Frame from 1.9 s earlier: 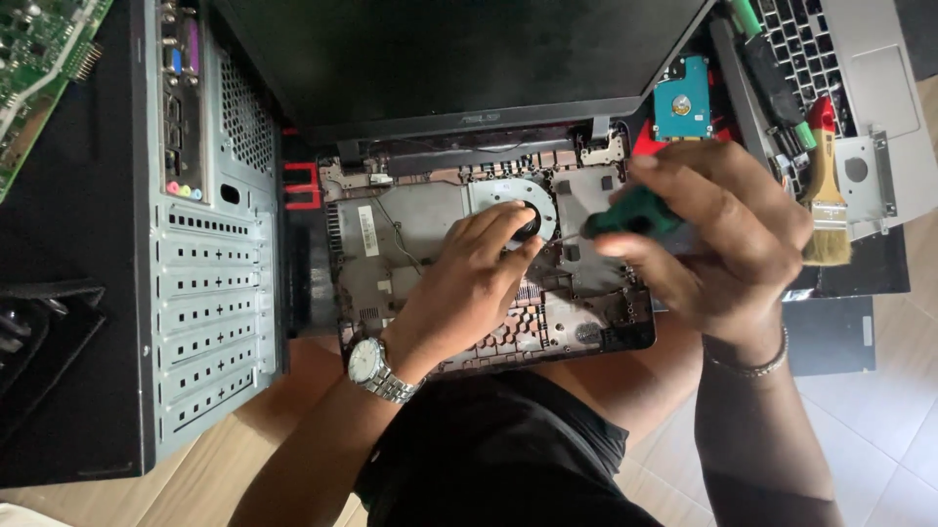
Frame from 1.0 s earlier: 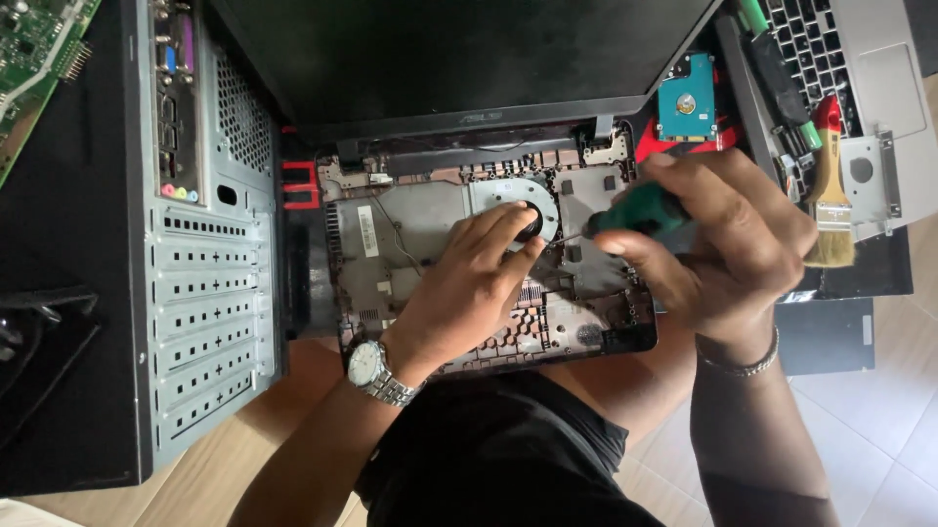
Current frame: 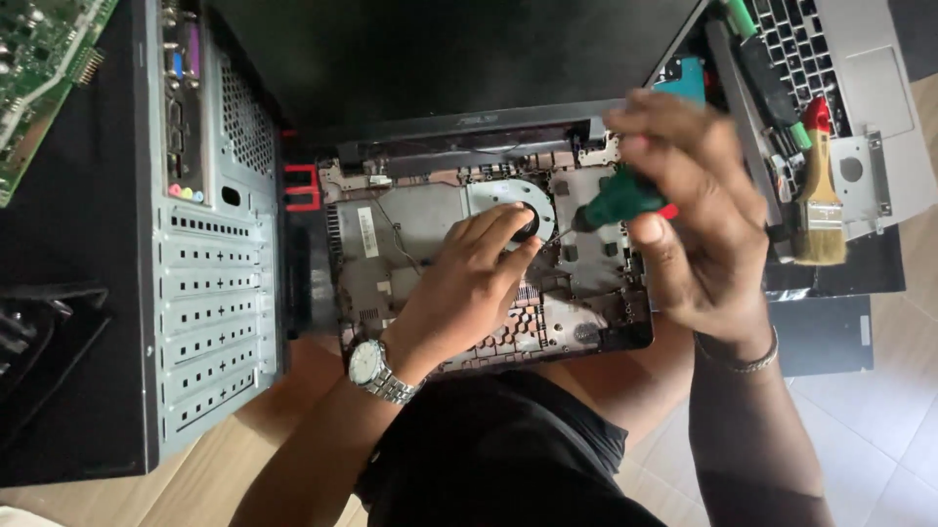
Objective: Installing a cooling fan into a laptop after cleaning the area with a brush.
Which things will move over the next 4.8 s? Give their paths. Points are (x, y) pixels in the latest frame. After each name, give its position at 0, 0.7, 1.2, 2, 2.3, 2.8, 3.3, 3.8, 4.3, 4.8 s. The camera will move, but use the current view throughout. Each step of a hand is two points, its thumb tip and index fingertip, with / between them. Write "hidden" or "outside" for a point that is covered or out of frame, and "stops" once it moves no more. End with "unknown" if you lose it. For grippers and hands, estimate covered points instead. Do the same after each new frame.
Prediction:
green-handled screwdriver: (610, 203) (618, 217) (620, 195) (610, 202) (625, 201) (620, 221) (618, 210) (621, 206) (623, 219) (621, 209)
right hand: (646, 231)/(622, 146) (625, 243)/(620, 159) (627, 211)/(651, 127) (631, 205)/(646, 137) (607, 200)/(653, 137) (615, 231)/(635, 173) (611, 235)/(639, 162) (567, 228)/(632, 155) (556, 222)/(635, 174) (594, 221)/(642, 164)

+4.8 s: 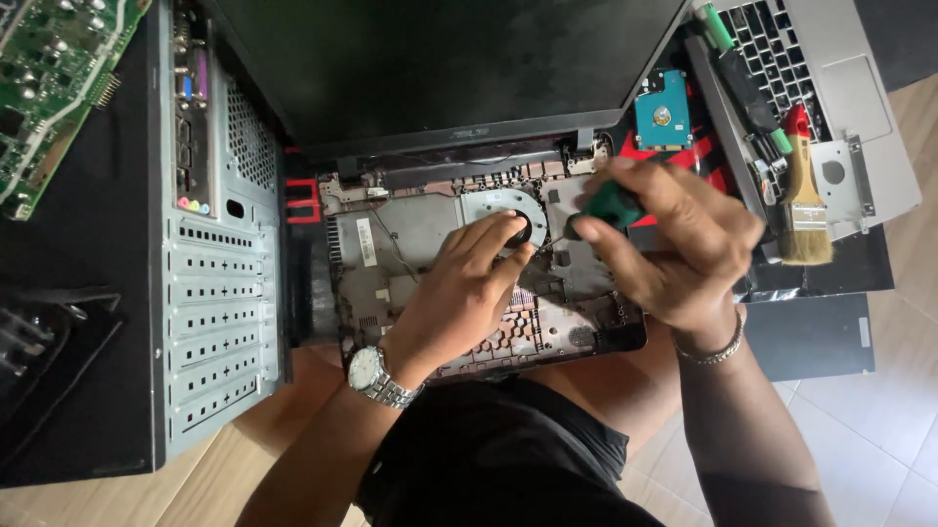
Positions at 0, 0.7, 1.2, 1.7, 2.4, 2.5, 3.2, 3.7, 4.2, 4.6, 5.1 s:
green-handled screwdriver: (602, 209) (611, 201) (595, 221) (610, 207) (781, 261) (766, 277) (650, 349) (709, 344) (877, 291) (883, 271) (876, 276)
left hand: (515, 268)/(529, 248) (513, 273)/(528, 245) (517, 269)/(526, 245) (510, 273)/(528, 246) (512, 272)/(530, 246) (513, 273)/(530, 245) (516, 276)/(537, 226) (523, 280)/(540, 221) (523, 280)/(544, 226) stops
right hand: (578, 222)/(619, 166) (599, 196)/(627, 141) (561, 237)/(590, 180) (564, 210)/(612, 157) (742, 220)/(819, 197) (709, 254)/(748, 246) (626, 348)/(633, 339) (705, 369)/(706, 316) (902, 300)/outside (907, 283)/outside (909, 287)/outside

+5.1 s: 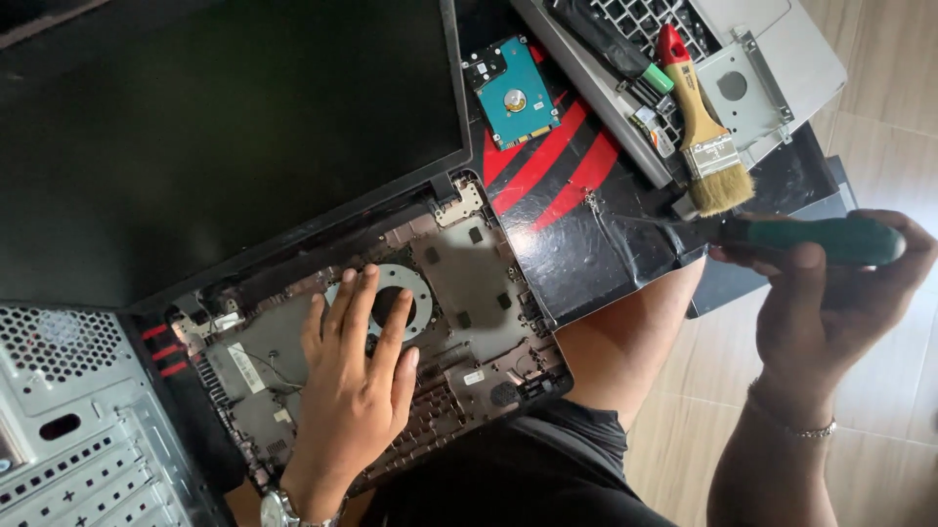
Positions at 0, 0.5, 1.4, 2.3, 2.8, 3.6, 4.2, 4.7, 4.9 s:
green-handled screwdriver: (777, 234) (761, 248) (680, 265) (653, 279) (654, 275) (690, 287) (676, 309) stops
small screw: hidden (601, 234) (572, 230) (542, 251) hidden hidden (547, 261) (534, 264) (542, 274)
left hand: (414, 348)/(410, 294) (415, 348)/(408, 296) (412, 348)/(408, 296) (476, 333)/(448, 313) (560, 272)/(583, 249) (556, 266)/(576, 231) (533, 272)/(546, 258) (551, 287)/(548, 262) (556, 287)/(547, 270)
right hand: (810, 245)/(860, 226) (795, 252)/(838, 235) (721, 276)/(724, 268) (700, 291)/(701, 276) (698, 293)/(707, 272) (728, 314)/(747, 299) (702, 332)/(732, 307) (720, 339)/(746, 306) (727, 344)/(741, 320)

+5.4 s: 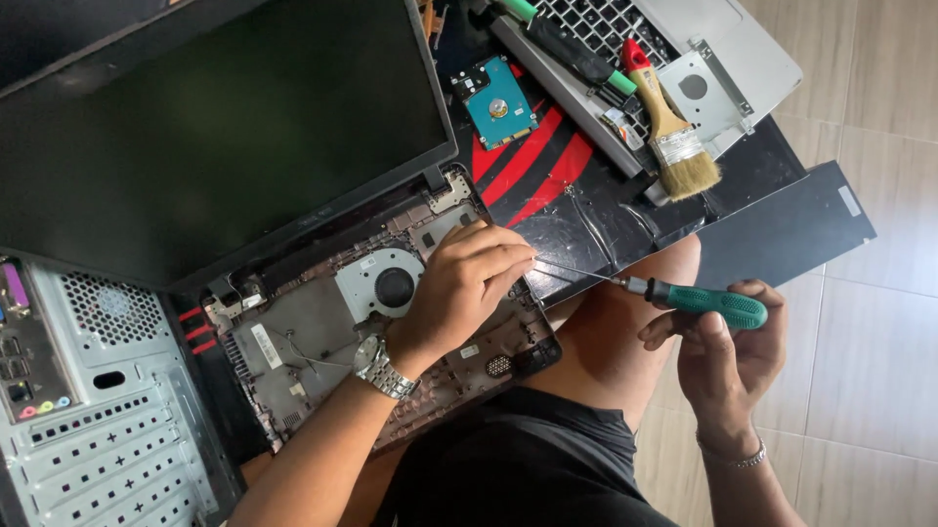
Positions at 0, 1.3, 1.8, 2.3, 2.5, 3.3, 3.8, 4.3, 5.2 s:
green-handled screwdriver: (667, 294) (676, 266) (634, 237) (517, 181) (513, 172) (483, 171) (361, 213) (348, 202) (334, 229)
small screw: (533, 259) hidden (461, 278) (399, 252) (406, 246) (386, 240) hidden hidden hidden
left hand: (532, 261)/(536, 251) (497, 272)/(487, 242) (414, 299)/(365, 269) (411, 314)/(368, 256) (413, 312)/(368, 255) (411, 309)/(369, 253) (411, 307)/(364, 253) (409, 306)/(369, 252) (408, 310)/(374, 257)
right hand: (712, 317)/(728, 295) (690, 274)/(794, 221) (644, 232)/(757, 164) (530, 190)/(570, 115) (525, 194)/(573, 112) (492, 189)/(518, 108) (388, 239)/(354, 187) (370, 235)/(349, 191) (348, 250)/(326, 198)

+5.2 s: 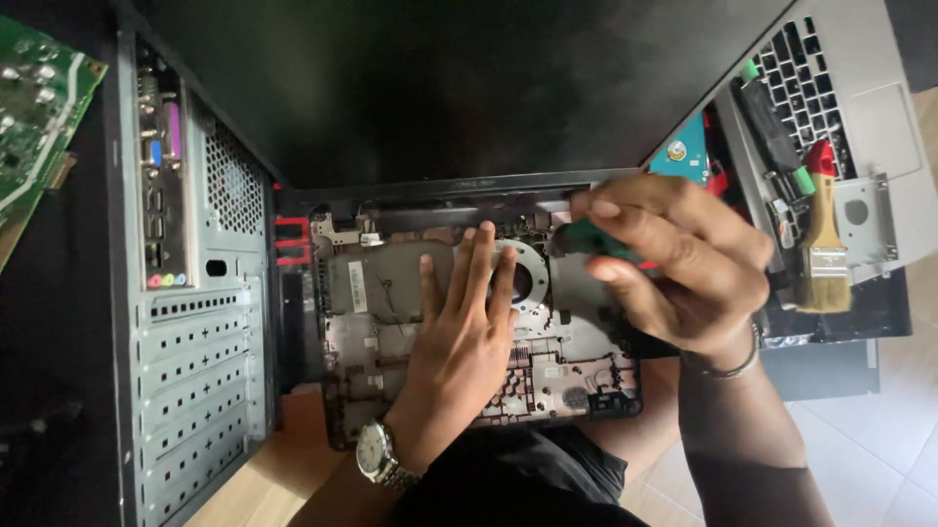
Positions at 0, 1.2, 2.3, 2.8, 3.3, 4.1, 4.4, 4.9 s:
green-handled screwdriver: (589, 239) (566, 256) (610, 231) (591, 236) (598, 217) (575, 230) (569, 246) (569, 247)
left hand: (510, 311)/(510, 248) (542, 346)/(518, 275) stops
right hand: (592, 265)/(601, 205) (550, 265)/(564, 204) (571, 252)/(602, 184) (599, 244)/(598, 161) (571, 217)/(599, 161) (566, 240)/(576, 166) (581, 261)/(563, 182) (571, 252)/(580, 178)

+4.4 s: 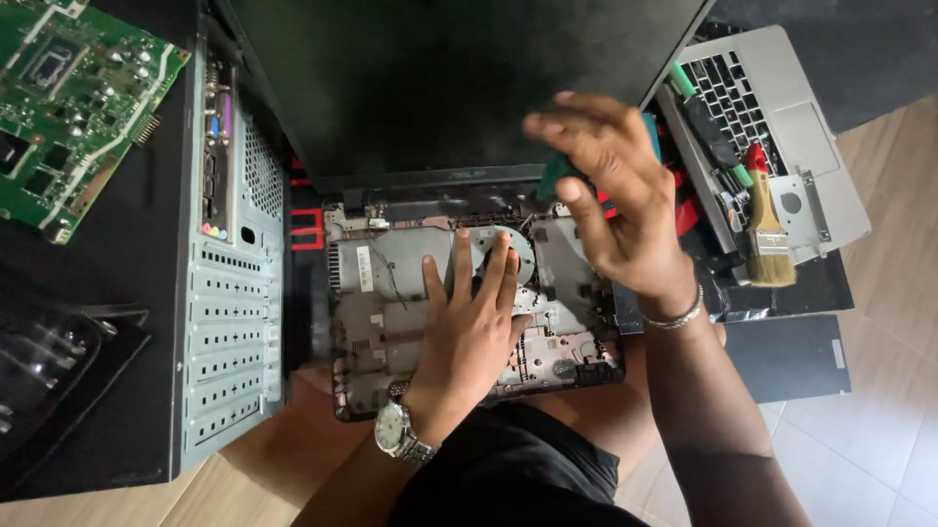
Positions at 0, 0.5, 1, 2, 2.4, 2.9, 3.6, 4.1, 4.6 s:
green-handled screwdriver: (551, 176) (551, 177) (550, 171) (553, 166) (564, 164) (567, 168) (553, 162) (556, 163) (628, 235)
right hand: (561, 185)/(544, 127) (553, 183)/(556, 120) (569, 170)/(566, 113) (542, 169)/(554, 96) (531, 161)/(561, 109) (528, 168)/(566, 122) (520, 172)/(548, 113) (523, 176)/(555, 126) (607, 243)/(665, 193)

